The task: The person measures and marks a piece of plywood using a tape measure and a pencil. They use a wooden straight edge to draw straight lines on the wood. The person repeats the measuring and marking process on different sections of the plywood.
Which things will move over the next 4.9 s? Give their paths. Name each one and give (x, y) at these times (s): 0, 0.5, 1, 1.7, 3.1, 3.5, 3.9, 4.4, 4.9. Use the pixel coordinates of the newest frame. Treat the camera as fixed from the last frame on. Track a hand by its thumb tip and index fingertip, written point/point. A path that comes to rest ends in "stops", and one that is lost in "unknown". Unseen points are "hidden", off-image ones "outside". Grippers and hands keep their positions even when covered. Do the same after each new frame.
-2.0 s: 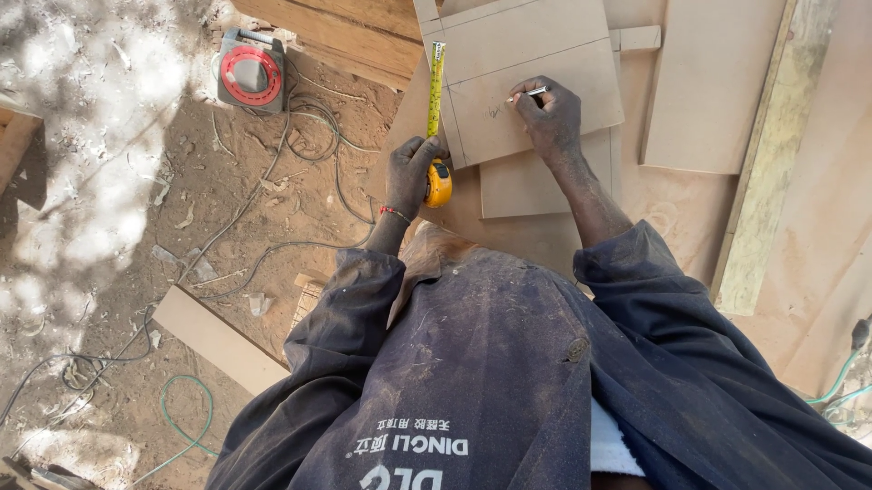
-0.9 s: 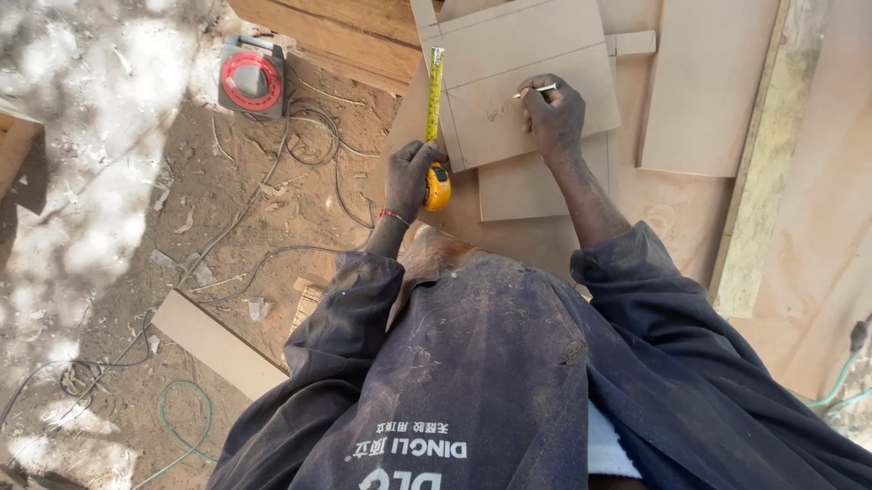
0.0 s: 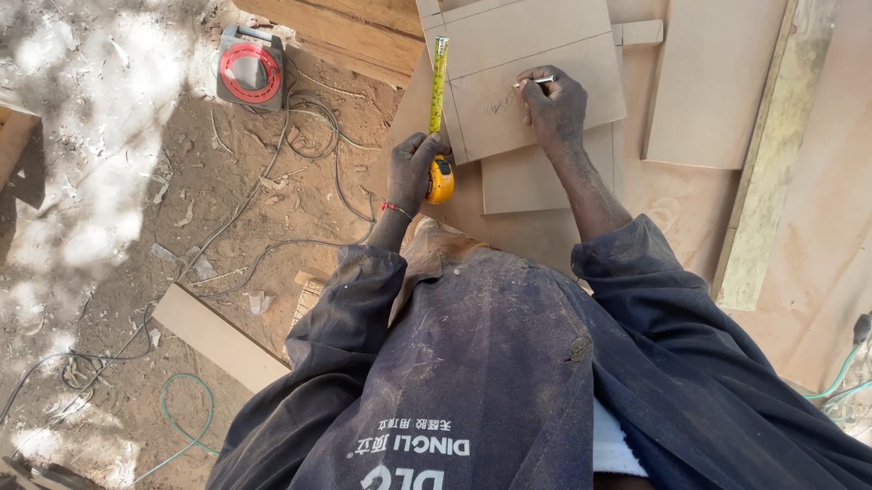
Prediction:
yellow tape measure: (440, 180) (440, 183) (438, 180) (437, 177) (447, 171) (426, 162) (419, 153) (476, 151) (468, 194)
short white pencil: (537, 82) (537, 88) (551, 87) (621, 124) (627, 193) (630, 200) (619, 201) (797, 283) (823, 197)
plywood panel with two tabs and scribble: (527, 72) (527, 72) (527, 72) (527, 72) (526, 55) (519, 56) (517, 54) (536, 24) (658, 46)
stained plywood panel with one tab: (534, 181) (534, 181) (534, 181) (534, 181) (534, 181) (535, 166) (531, 159) (658, 176) (634, 180)
left hand: (437, 134)/(447, 152) (437, 136)/(445, 154) (438, 136)/(446, 154) (441, 131)/(447, 148) (476, 135)/(469, 145) (455, 123)/(453, 133) (447, 114)/(445, 123) (490, 103)/(483, 120) (501, 146)/(508, 154)
right hand: (523, 83)/(518, 87) (526, 90)/(518, 96) (542, 94)/(536, 97) (620, 112)/(601, 116) (608, 190)/(620, 191) (611, 194)/(609, 202) (591, 189)/(585, 203) (736, 251)/(722, 267) (794, 180)/(746, 194)

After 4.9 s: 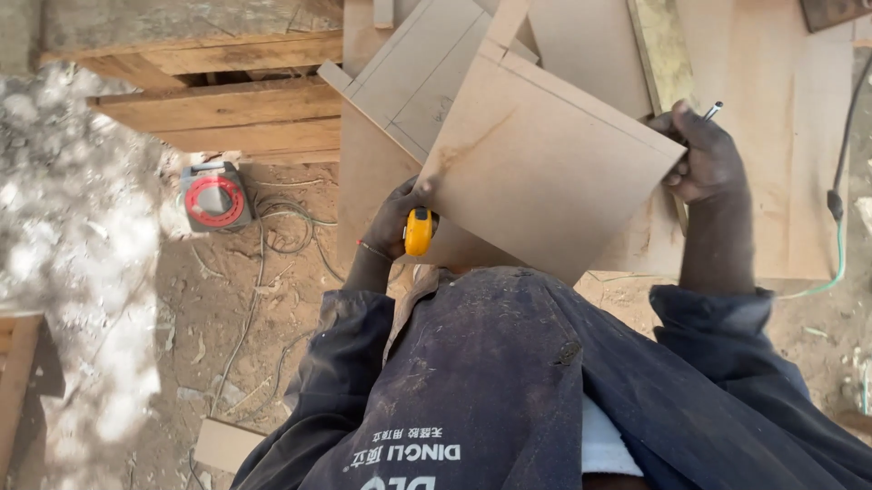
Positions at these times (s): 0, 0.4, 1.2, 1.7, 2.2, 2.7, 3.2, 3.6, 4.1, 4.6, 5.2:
yellow tape measure: (418, 231) (406, 232) (446, 242) (439, 252) (484, 268) (464, 244) (394, 220) (379, 216) (388, 203) stops
short white pencil: (710, 113) (619, 120) (480, 163) (541, 104) (501, 213) (545, 160) (552, 103) stops
stained plywood panel with one tab: (545, 163) (495, 146) (426, 82) (442, 107) stops
left hand: (427, 180)/(438, 183) (387, 191)/(407, 194) (435, 186)/(468, 179) (428, 209)/(453, 203) (500, 217)/(481, 201) (488, 215)/(482, 208) (396, 190)/(395, 197) (391, 182)/(396, 185) (392, 177)/(397, 175) (392, 178)/(398, 179) (397, 181)/(401, 182)
right hand: (679, 109)/(650, 135) (612, 104)/(586, 127) (455, 170)/(457, 153) (511, 115)/(521, 125) (479, 227)/(488, 241) (517, 186)/(522, 186) (522, 112)/(527, 121) (521, 111)/(525, 117) stops

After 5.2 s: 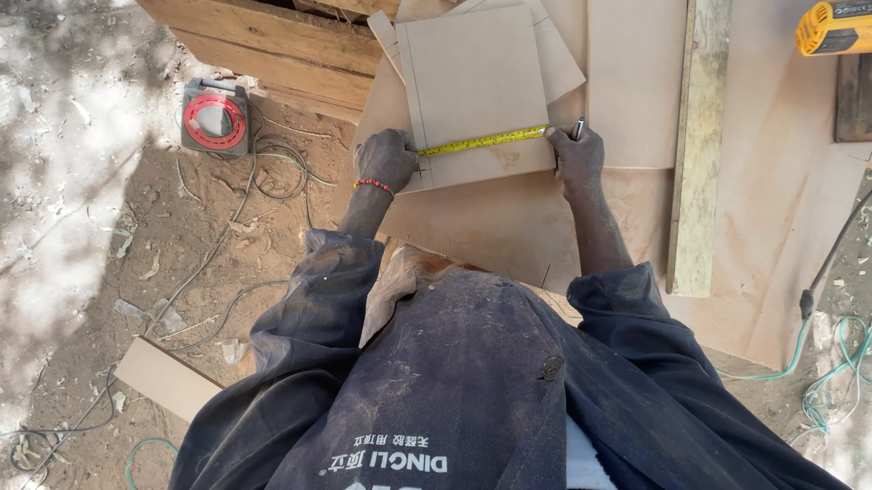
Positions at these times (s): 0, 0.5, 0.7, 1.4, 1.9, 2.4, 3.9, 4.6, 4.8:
yellow tape measure: (395, 174) (394, 175) (394, 175) (396, 175) (397, 174) (397, 173) (387, 173) (381, 137) (381, 132)
short white pencil: (579, 129) (580, 128) (582, 103) (500, 139) (499, 139) (500, 137) (575, 192) stops
stained plywood panel with one tab: (474, 98) (474, 98) (474, 98) (474, 98) (474, 98) (474, 98) (478, 148) stops
left hand: (411, 158)/(414, 161) (410, 159)/(414, 159) (410, 159)/(415, 159) (412, 159)/(414, 159) (411, 158)/(415, 160) (411, 159)/(415, 160) (404, 137)/(407, 143) (395, 104)/(397, 103) (392, 100)/(395, 104)
right hand: (551, 128)/(550, 133) (558, 123)/(558, 125) (570, 110)/(554, 111) (493, 137)/(489, 138) (493, 137)/(487, 140) (494, 136)/(487, 139) (559, 186)/(565, 171) stops

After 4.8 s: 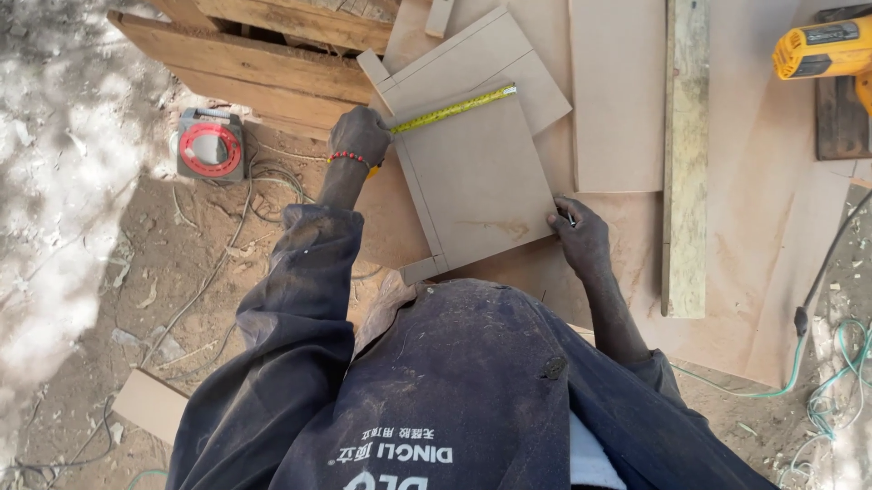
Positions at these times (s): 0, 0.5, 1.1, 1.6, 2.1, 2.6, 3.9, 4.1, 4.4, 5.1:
yellow tape measure: (373, 166) (373, 169) (379, 165) (378, 165) (378, 168) (380, 168) (411, 245) (413, 247) (391, 228) (454, 242)
short white pencil: (568, 218) (577, 181) (470, 104) (469, 106) (466, 108) (468, 107) (563, 223) (564, 228) (572, 219) (595, 194)
stained plywood panel with one tab: (473, 177) (468, 177) (468, 177) (468, 177) (468, 177) (468, 177) (474, 179) (475, 179) (483, 173) (514, 140)
left hand: (383, 136)/(386, 138) (377, 138)/(381, 141) (381, 138)/(387, 137) (379, 140)/(385, 140) (379, 141)/(386, 142) (380, 140)/(387, 141) (416, 208)/(417, 211) (417, 214)/(417, 217) (401, 191)/(397, 197) (461, 202)/(459, 210)
right hand: (551, 213)/(557, 198) (566, 180)/(567, 159) (467, 104)/(458, 104) (466, 105)/(456, 108) (462, 107)/(455, 110) (464, 110)/(455, 112) (546, 226)/(552, 207) (552, 221)/(553, 209) (577, 199)/(557, 201) (536, 197)/(547, 171)

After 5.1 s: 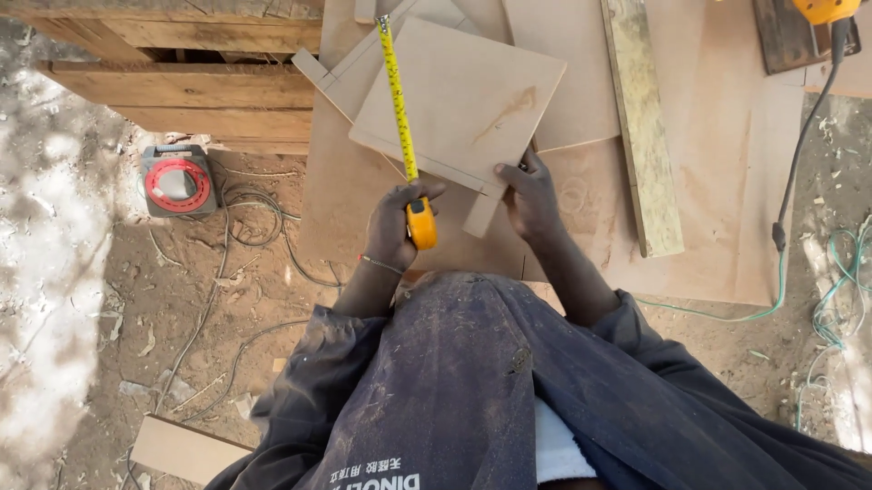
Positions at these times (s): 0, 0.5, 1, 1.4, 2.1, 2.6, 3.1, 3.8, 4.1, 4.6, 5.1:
yellow tape measure: (421, 223) (404, 230) (404, 188) (355, 195) (356, 189) (351, 191) (358, 195) (360, 192) (362, 193) (362, 193) (345, 145)
short white pencil: (554, 148) (568, 127) (503, 155) (506, 153) (501, 151) (503, 153) (418, 138) (399, 141) stops
stained plywood panel with one tab: (459, 109) (448, 122) stops
left hand: (420, 181)/(420, 190) (404, 185)/(405, 196) (417, 159)/(414, 166) (363, 166)/(358, 168) (365, 151)/(367, 154) (363, 157)/(366, 159) (369, 155)/(372, 149) (369, 154)/(374, 149) (368, 154)/(372, 148) (366, 153)/(370, 150) (349, 104)/(348, 110)
right hand: (493, 162)/(500, 134) (552, 125)/(555, 104) (496, 177)/(490, 161) (498, 172)/(491, 159) (498, 171)/(487, 158) (494, 175)/(488, 155) (414, 128)/(407, 131) (395, 143)/(388, 142) (393, 142)/(386, 142) (392, 142)/(387, 142) (396, 141)/(391, 147)

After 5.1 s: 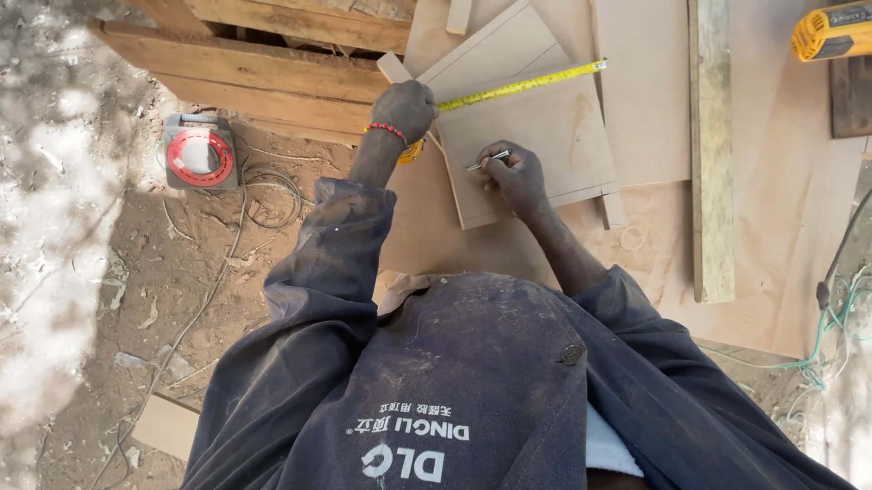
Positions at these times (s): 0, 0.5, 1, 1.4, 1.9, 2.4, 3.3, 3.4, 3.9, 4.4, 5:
yellow tape measure: (410, 150) (406, 147) (409, 147) (409, 145) (410, 146) (424, 162) (604, 245) (610, 242) (608, 272) stops
short white pencil: (489, 161) (495, 145) (475, 87) (473, 88) (474, 87) (505, 136) (638, 246) (648, 235) (758, 219) stops
stained plywood panel with one tab: (526, 144) (526, 144) (526, 144) (526, 144) (526, 144) (526, 144) (522, 139) (524, 135) (486, 141) (476, 98) (496, 102)
left hand: (430, 112)/(427, 117) (422, 106)/(421, 110) (419, 104)/(426, 101) (418, 103)/(424, 105) (421, 102)/(426, 103) (447, 109)/(450, 108) (507, 205)/(523, 219) (503, 201)/(525, 215) (461, 182)/(460, 191) (464, 130)/(451, 124) (554, 74)/(559, 52)
right hand: (487, 160)/(481, 166) (489, 144)/(483, 147) (472, 84)/(462, 89) (470, 86)/(460, 93) (472, 88)/(460, 95) (491, 133)/(479, 130) (616, 238)/(630, 224) (629, 233)/(643, 220) (684, 226)/(745, 212) (682, 226)/(732, 220) (680, 228)/(733, 220)

